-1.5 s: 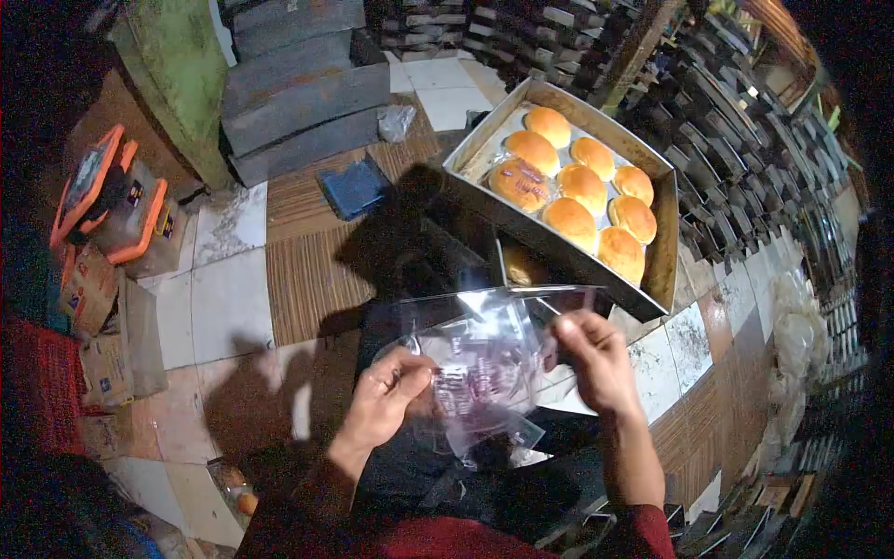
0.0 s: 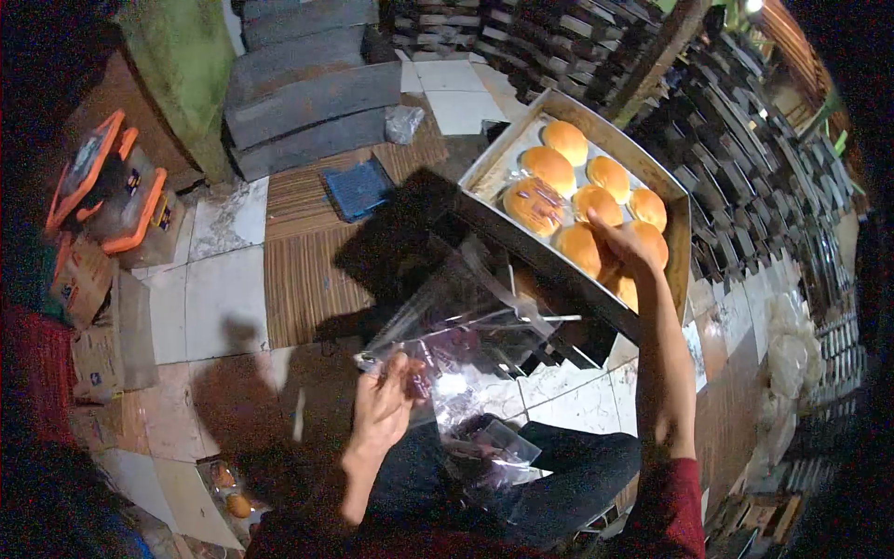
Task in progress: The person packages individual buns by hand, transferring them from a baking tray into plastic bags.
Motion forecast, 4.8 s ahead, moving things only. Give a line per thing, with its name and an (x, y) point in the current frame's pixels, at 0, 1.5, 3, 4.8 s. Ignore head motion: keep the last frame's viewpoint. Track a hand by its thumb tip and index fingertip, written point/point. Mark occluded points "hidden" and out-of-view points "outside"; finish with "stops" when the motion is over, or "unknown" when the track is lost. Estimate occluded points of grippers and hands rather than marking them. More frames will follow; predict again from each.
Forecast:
golden bun: (578, 249) (488, 420) (407, 452) (583, 244)
clear printed plastic bag: (454, 335) (469, 401) (409, 441) (583, 244)
left hand: (396, 354)/(407, 355) (459, 468)/(490, 367) (369, 455)/(366, 440) (403, 442)/(413, 434)
right hand: (591, 218)/(601, 242) (496, 542)/(526, 476) (447, 441)/(441, 441) (518, 430)/(533, 404)

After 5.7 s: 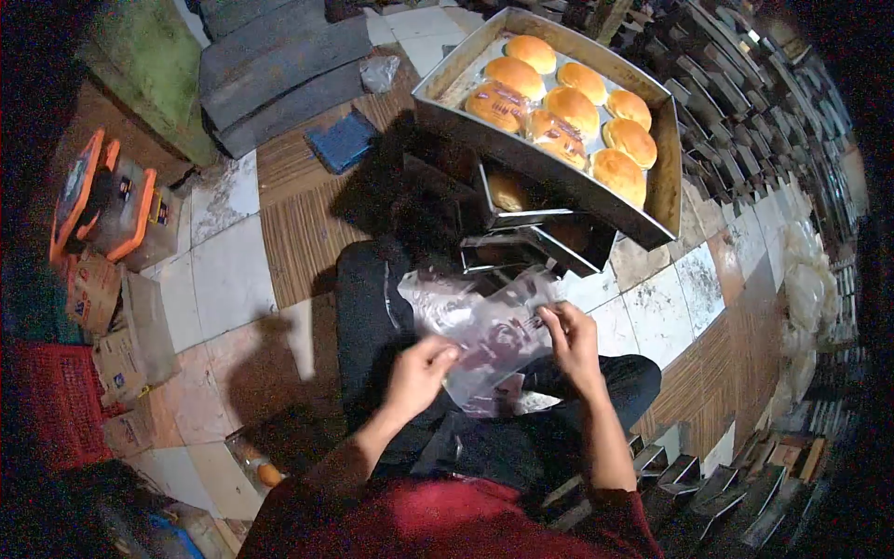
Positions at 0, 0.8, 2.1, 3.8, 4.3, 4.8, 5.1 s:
golden bun: (617, 176) (617, 176) (619, 179) (460, 349) (461, 291) (415, 271) (427, 273)
clear printed plastic bag: (500, 335) (486, 377) (464, 278) (455, 307) (460, 296) (420, 290) (429, 286)
left hand: (453, 353)/(455, 351) (481, 408)/(471, 410) (397, 281)/(419, 286) (454, 309)/(398, 247) (426, 294)/(470, 277) (320, 247)/(401, 203) (344, 244)/(412, 218)
right hand: (541, 319)/(542, 319) (501, 405)/(494, 388) (623, 135)/(620, 151) (449, 454)/(475, 391) (431, 449)/(457, 349) (487, 393)/(490, 376) (462, 446)/(465, 437)

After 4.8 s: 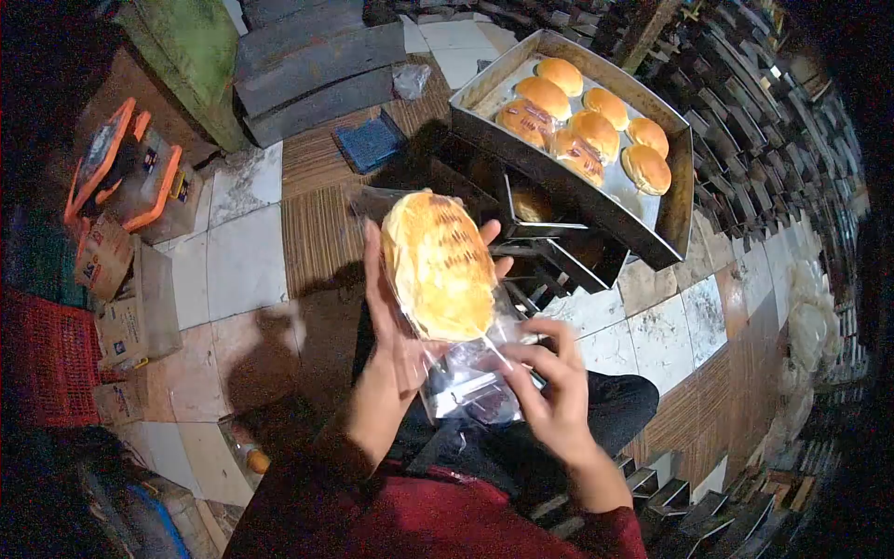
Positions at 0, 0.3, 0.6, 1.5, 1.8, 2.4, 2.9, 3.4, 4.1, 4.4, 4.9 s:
golden bun: (439, 266) (447, 268) (533, 318) (424, 397) (423, 367) (525, 249) (650, 185) stops
clear printed plastic bag: (439, 286) (447, 283) (533, 308) (424, 397) (426, 355) (526, 246) (650, 185) stops
clear printed plastic bag: hidden hidden hidden hidden hidden hidden hidden (492, 382) (562, 369) (528, 336) (516, 292)
left hand: (360, 226)/(439, 195) (383, 226)/(447, 210) (496, 344)/(538, 351) (397, 393)/(389, 402) (391, 334)/(387, 336) (322, 346)/(339, 343) (419, 358)/(433, 358) (464, 366)/(469, 366) (507, 345)/(522, 357) (467, 320)/(467, 321) (459, 296)/(472, 290)
right hand: (499, 381)/(503, 364) (468, 433)/(472, 426) (523, 373)/(575, 270) (463, 382)/(463, 384) (463, 331)/(466, 348) (541, 271)/(578, 199) (502, 370)/(525, 343) (520, 376)/(518, 363) (612, 344)/(607, 345) (593, 307)/(596, 314) (568, 251)/(571, 256)

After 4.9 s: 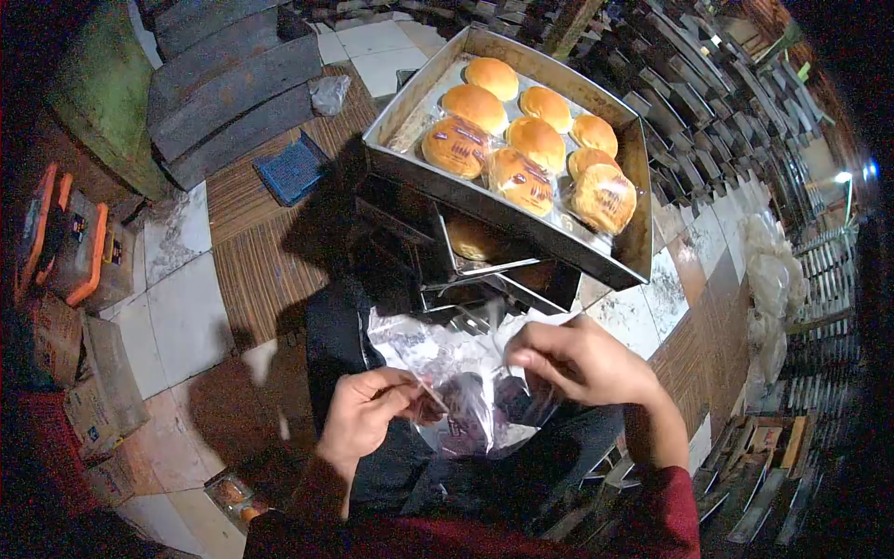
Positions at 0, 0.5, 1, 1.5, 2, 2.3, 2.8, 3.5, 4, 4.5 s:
golden bun: (603, 197) (601, 198) (590, 222) stops
golden bun: (587, 166) (587, 166) (587, 166) (602, 154) (561, 382) (543, 409) (504, 432) (502, 384) (445, 389) (391, 335)
clear printed plastic bag: (603, 197) (601, 198) (590, 222) stops
clear printed plastic bag: (472, 384) (428, 292) (410, 289) (460, 315) (443, 403) (432, 420) (427, 409) (474, 340) (433, 367) (397, 328)
left hand: (409, 387)/(422, 376) (374, 329)/(387, 340) (384, 328)/(393, 326) (395, 326)/(398, 323) (412, 399)/(411, 394) (402, 435)/(398, 427) (412, 447)/(398, 440) (526, 467)/(464, 368) (405, 479)/(406, 340) (317, 337)/(377, 315)
right hand: (528, 341)/(531, 341) (607, 192)/(616, 158) (615, 144)/(630, 159) (628, 138)/(611, 138) (587, 405)/(571, 350) (570, 436)/(579, 378) (535, 443)/(530, 409) (487, 503)/(491, 425) outside/(469, 463) (434, 534)/(446, 523)

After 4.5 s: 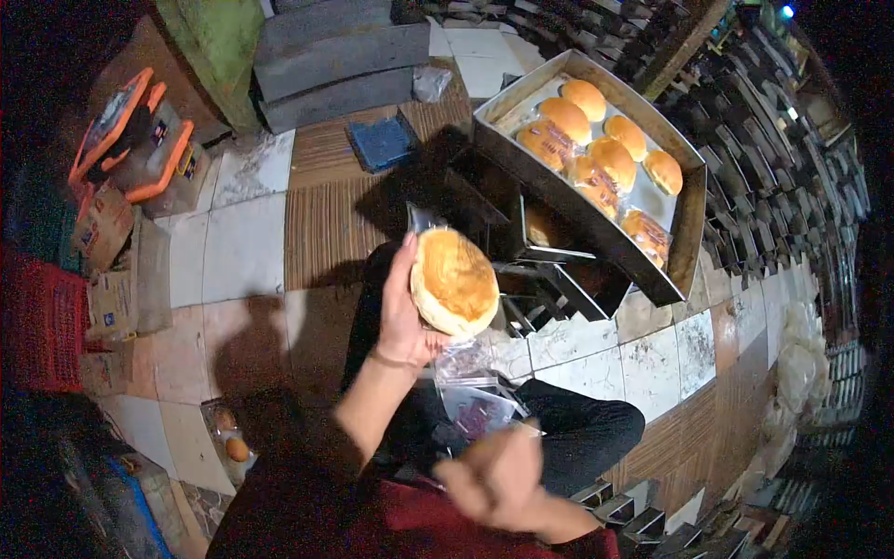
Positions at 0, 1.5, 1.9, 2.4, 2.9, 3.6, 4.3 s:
golden bun: (454, 282) (443, 397) (426, 362) (408, 396) (658, 192) stops
clear printed plastic bag: (454, 291) (448, 398) (427, 359) (408, 397) (658, 192) stops
clear printed plastic bag: hidden hidden hidden hidden hidden (478, 398) (568, 380)
left hand: (406, 240)/(460, 242) (401, 384)/(394, 378) (404, 320)/(401, 322) (366, 379)/(383, 382) (402, 363)/(411, 353) (473, 381)/(470, 377) (494, 335)/(535, 356)
right hand: (443, 466)/(460, 454) (461, 386)/(463, 389) (465, 315)/(468, 333) (409, 413)/(422, 370) (667, 369)/(689, 352) (510, 396)/(511, 383) (638, 354)/(624, 358)

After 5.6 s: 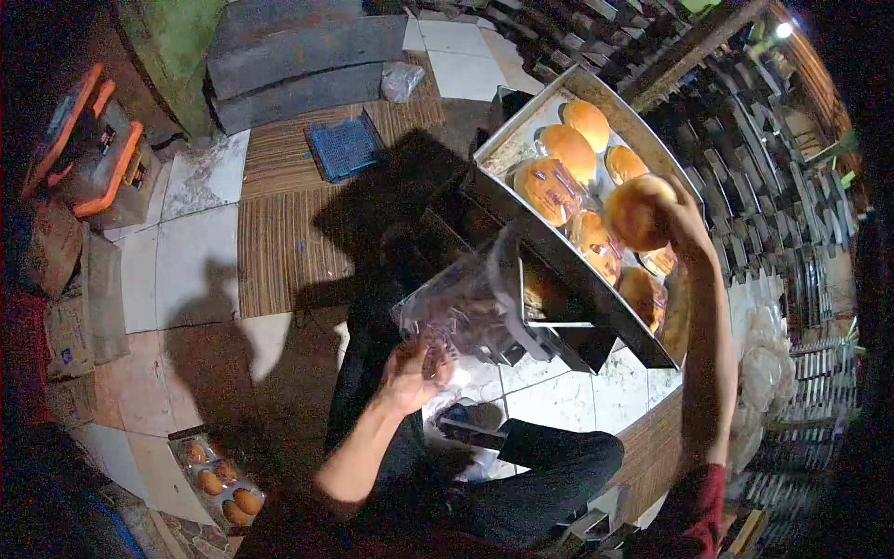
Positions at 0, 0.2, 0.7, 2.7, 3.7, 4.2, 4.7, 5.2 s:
golden bun: (641, 212) (657, 327) (563, 452) (531, 429) (415, 506) (396, 455) (645, 216) (645, 216)
clear printed plastic bag: (468, 307) (502, 349) (478, 406) (527, 403) (414, 488) (395, 453) (645, 216) (645, 216)
left hand: (423, 342)/(435, 351) (464, 381)/(465, 384) (441, 433)/(431, 396) (535, 549)/(561, 534) (412, 485)/(407, 489) (353, 465)/(363, 460) (386, 471)/(397, 463) (480, 477)/(472, 453)
right hand: (651, 188)/(644, 177) (720, 313)/(685, 288) (592, 491)/(609, 457) (559, 498)/(576, 410) (466, 485)/(467, 485) (408, 491)/(418, 464) (589, 401)/(602, 388) (539, 453)/(538, 446)

